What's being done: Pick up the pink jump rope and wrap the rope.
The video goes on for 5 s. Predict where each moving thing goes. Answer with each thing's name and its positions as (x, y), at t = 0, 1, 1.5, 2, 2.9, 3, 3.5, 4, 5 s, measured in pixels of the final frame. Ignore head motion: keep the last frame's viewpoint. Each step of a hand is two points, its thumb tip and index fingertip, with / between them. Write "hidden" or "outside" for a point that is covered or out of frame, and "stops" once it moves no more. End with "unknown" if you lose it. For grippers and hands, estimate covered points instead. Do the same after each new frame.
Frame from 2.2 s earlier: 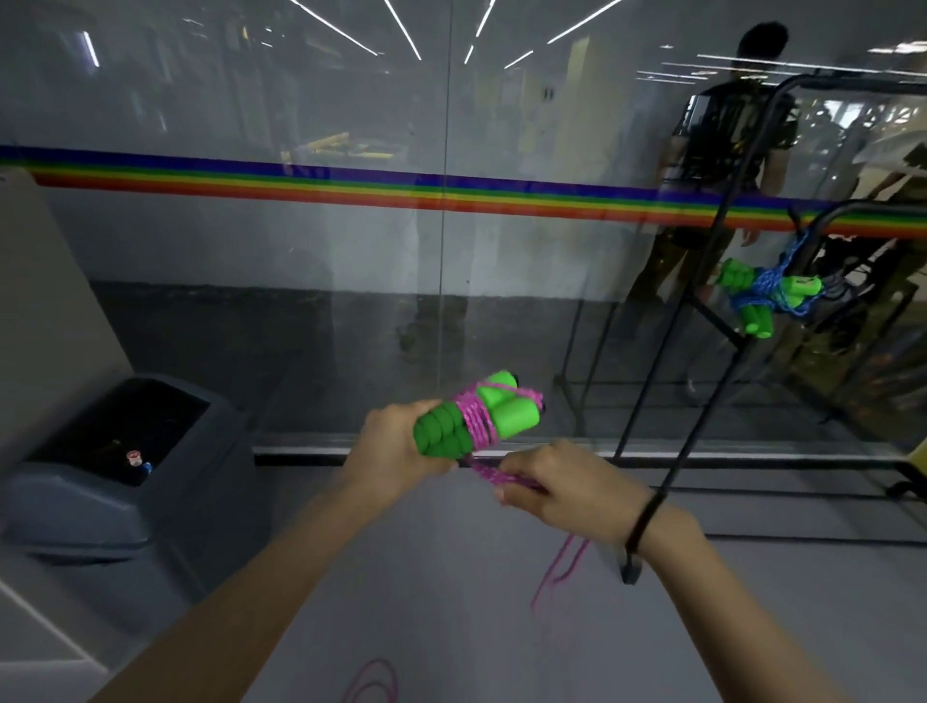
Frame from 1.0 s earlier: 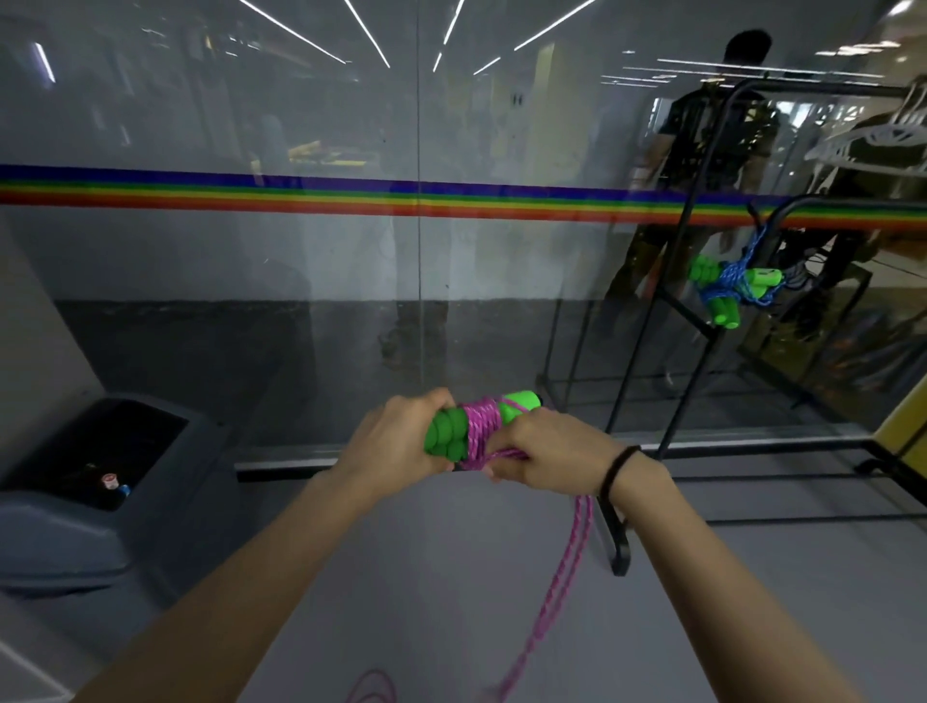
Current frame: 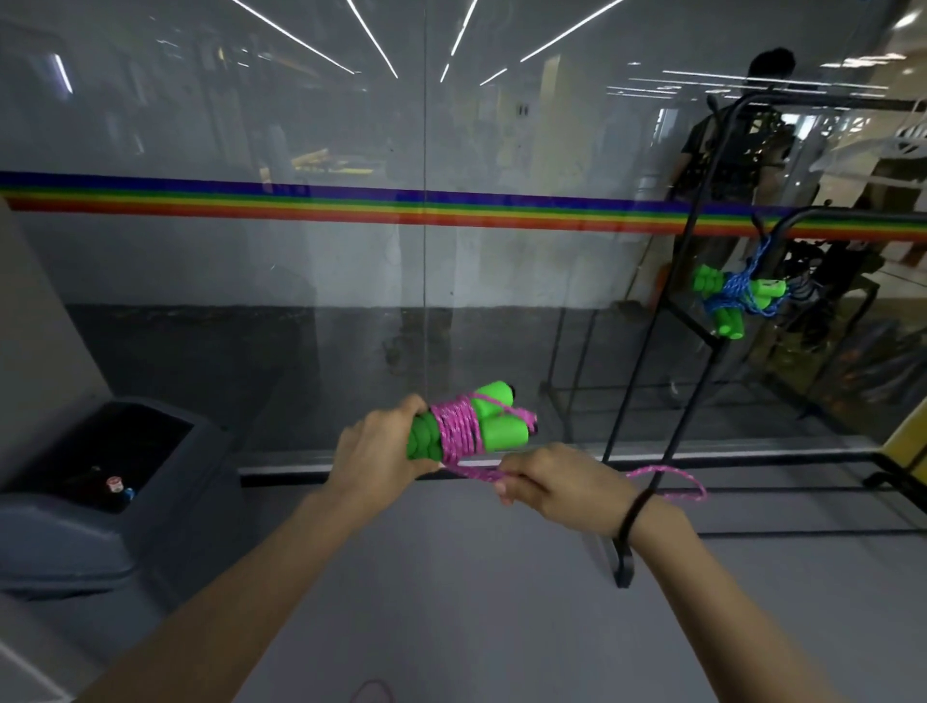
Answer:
pink and white jump rope with green handles: (459, 429) (460, 398) (464, 402) (504, 433) (473, 417) (470, 405) (489, 391) (484, 397) (469, 411)
left hand: (440, 459)/(426, 412) (463, 432)/(422, 406) (467, 444)/(436, 421) (466, 409)/(502, 424) (526, 463)/(499, 446) (528, 454)/(505, 435) (536, 433)/(522, 429) (527, 458)/(513, 419) (488, 467)/(485, 456)
right hand: (493, 476)/(498, 490) (489, 440)/(496, 439) (506, 427)/(511, 432) (492, 399)/(495, 399) (496, 421)/(502, 409) (503, 411)/(498, 398) (530, 391)/(527, 379) (520, 422)/(512, 408) (491, 421)/(510, 422)

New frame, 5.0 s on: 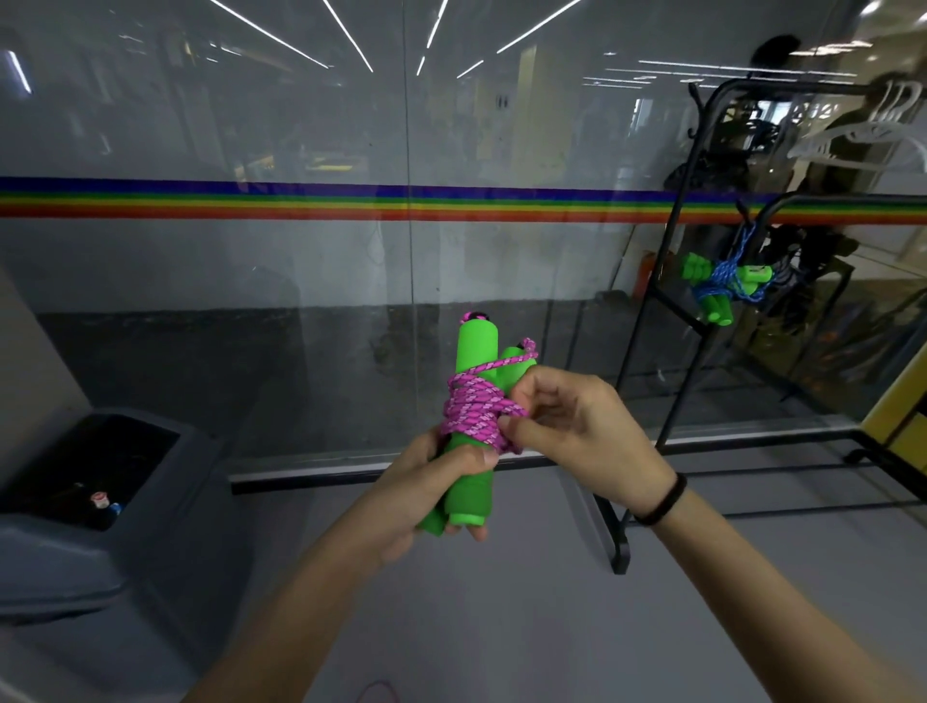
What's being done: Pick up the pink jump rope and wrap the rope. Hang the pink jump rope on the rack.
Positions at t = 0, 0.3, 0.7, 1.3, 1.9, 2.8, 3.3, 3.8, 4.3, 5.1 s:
pink and white jump rope with green handles: (477, 412) (460, 413) (450, 428) (441, 434) (432, 453) (425, 455) (468, 490) (552, 415) (642, 285) (655, 160)
left hand: (501, 468)/(494, 457) (482, 464)/(488, 465) (493, 479)/(498, 473) (469, 494)/(496, 474) (522, 471)/(519, 460) (489, 492)/(511, 490) (515, 527)/(533, 489) (564, 405)/(550, 380) (628, 287)/(644, 281) (667, 129)/(667, 130)
right hand: (499, 420)/(519, 421) (485, 422)/(483, 406) (482, 429)/(477, 412) (544, 366)/(543, 358) (477, 414)/(473, 410) (485, 362)/(481, 360) (569, 362)/(562, 359) (568, 371)/(570, 370) (644, 290)/(650, 277) (679, 124)/(679, 124)

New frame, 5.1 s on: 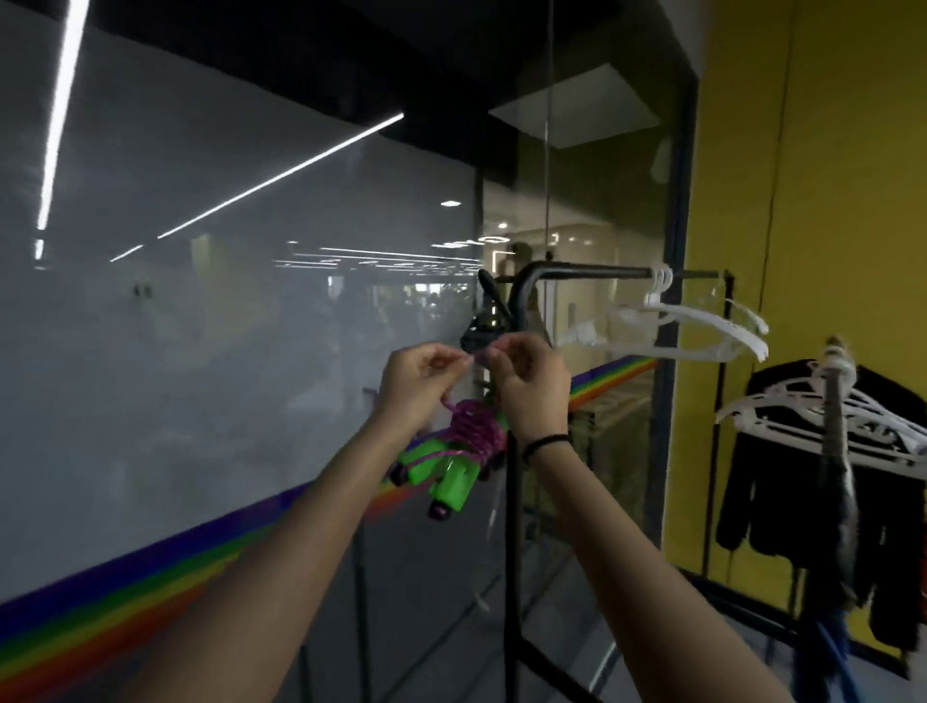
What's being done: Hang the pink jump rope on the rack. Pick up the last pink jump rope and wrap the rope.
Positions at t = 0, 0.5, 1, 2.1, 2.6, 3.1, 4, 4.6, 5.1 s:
pink and white jump rope with green handles: (471, 433) (468, 425) (483, 462) (572, 521) stops
left hand: (466, 360)/(465, 361) (492, 358)/(497, 361) (499, 421)/(480, 434) unknown
right hand: (493, 350)/(492, 350) (518, 348)/(516, 349) (509, 378)/(517, 372) unknown

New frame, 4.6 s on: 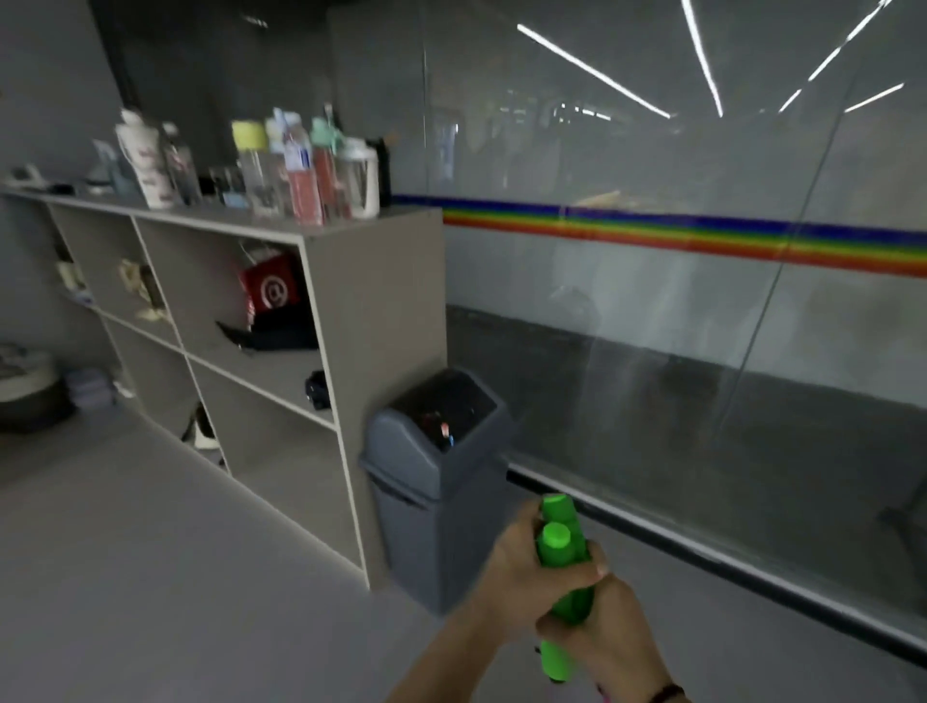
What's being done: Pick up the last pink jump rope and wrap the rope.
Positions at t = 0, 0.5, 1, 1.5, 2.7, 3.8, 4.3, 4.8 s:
pink and orange jump rope with green handles: (562, 573) (695, 474) outside outside outside outside outside outside
left hand: (602, 574)/(574, 523) (706, 438)/(674, 401) (888, 562)/(871, 477) outside outside outside outside outside
right hand: (539, 615)/(551, 571) (653, 546)/(689, 500) outside outside outside outside outside outside

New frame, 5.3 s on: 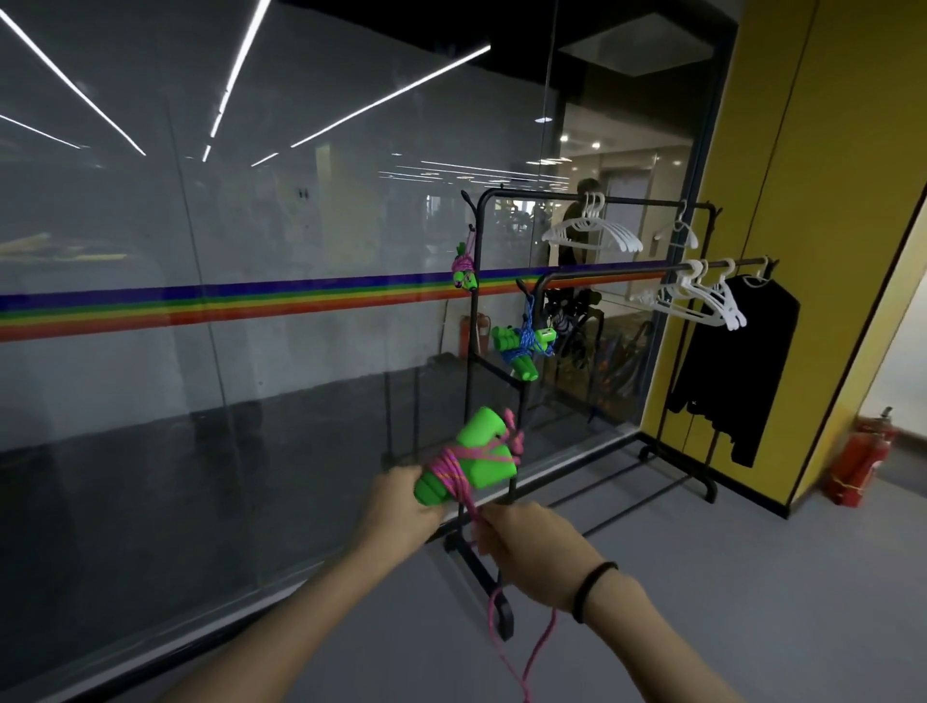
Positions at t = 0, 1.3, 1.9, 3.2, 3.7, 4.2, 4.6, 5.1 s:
pink and orange jump rope with green handles: (455, 468) (448, 485) (476, 572) (482, 582) (472, 482) (435, 487) (447, 456) (452, 457)
left hand: (447, 501)/(441, 505) (436, 535)/(436, 519) (430, 559)/(438, 556) (440, 612)/(449, 589) (489, 514)/(468, 487) (477, 525)/(460, 520) (471, 491)/(462, 473) (485, 503)/(478, 471)
right hand: (473, 518)/(479, 524) (503, 501)/(508, 527) (458, 539)/(469, 529) (476, 508)/(496, 520) (501, 468)/(497, 478) (502, 465)/(515, 501) (466, 476)/(476, 460) (469, 476)/(483, 447)

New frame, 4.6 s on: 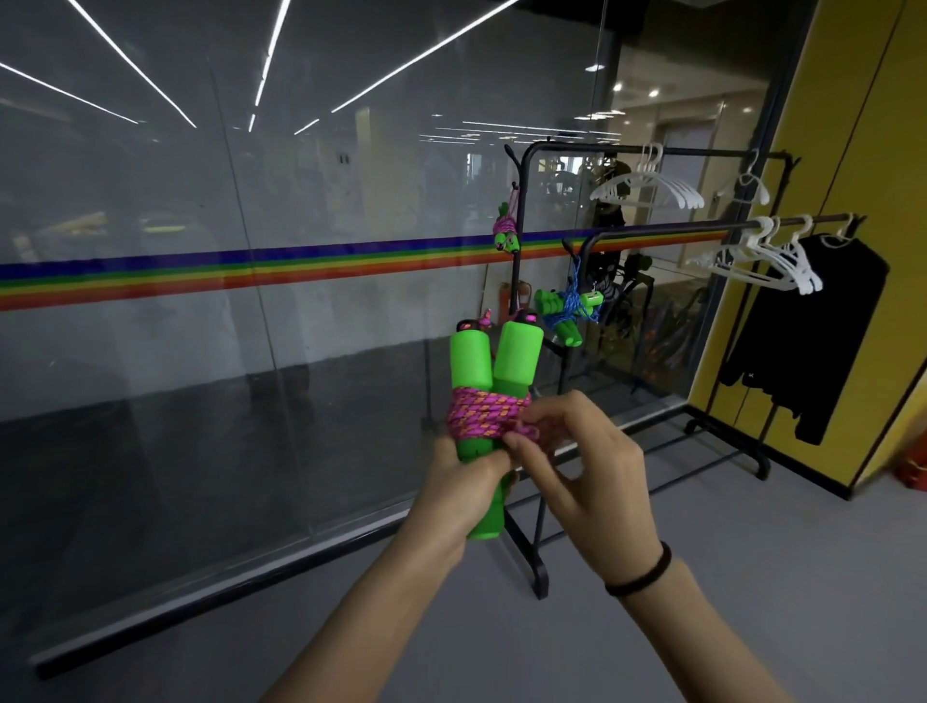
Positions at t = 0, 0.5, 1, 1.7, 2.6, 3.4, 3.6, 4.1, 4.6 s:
pink and orange jump rope with green handles: (488, 415) (494, 415) (472, 420) (453, 426) (471, 415) (482, 426) (474, 430) (471, 443) (465, 447)
left hand: (512, 451)/(503, 433) (527, 463)/(521, 431) (512, 470)/(498, 451) (487, 468)/(467, 453) (508, 454)/(484, 433) (517, 477)/(506, 452) (508, 477)/(498, 451) (498, 491)/(492, 464) (489, 501)/(484, 483)
right hand: (508, 434)/(519, 419) (511, 434)/(526, 405) (494, 430)/(496, 425) (502, 452)/(511, 439) (543, 439)/(538, 407) (511, 425)/(508, 417) (502, 453)/(498, 421) (487, 473)/(500, 455) (480, 475)/(488, 463)

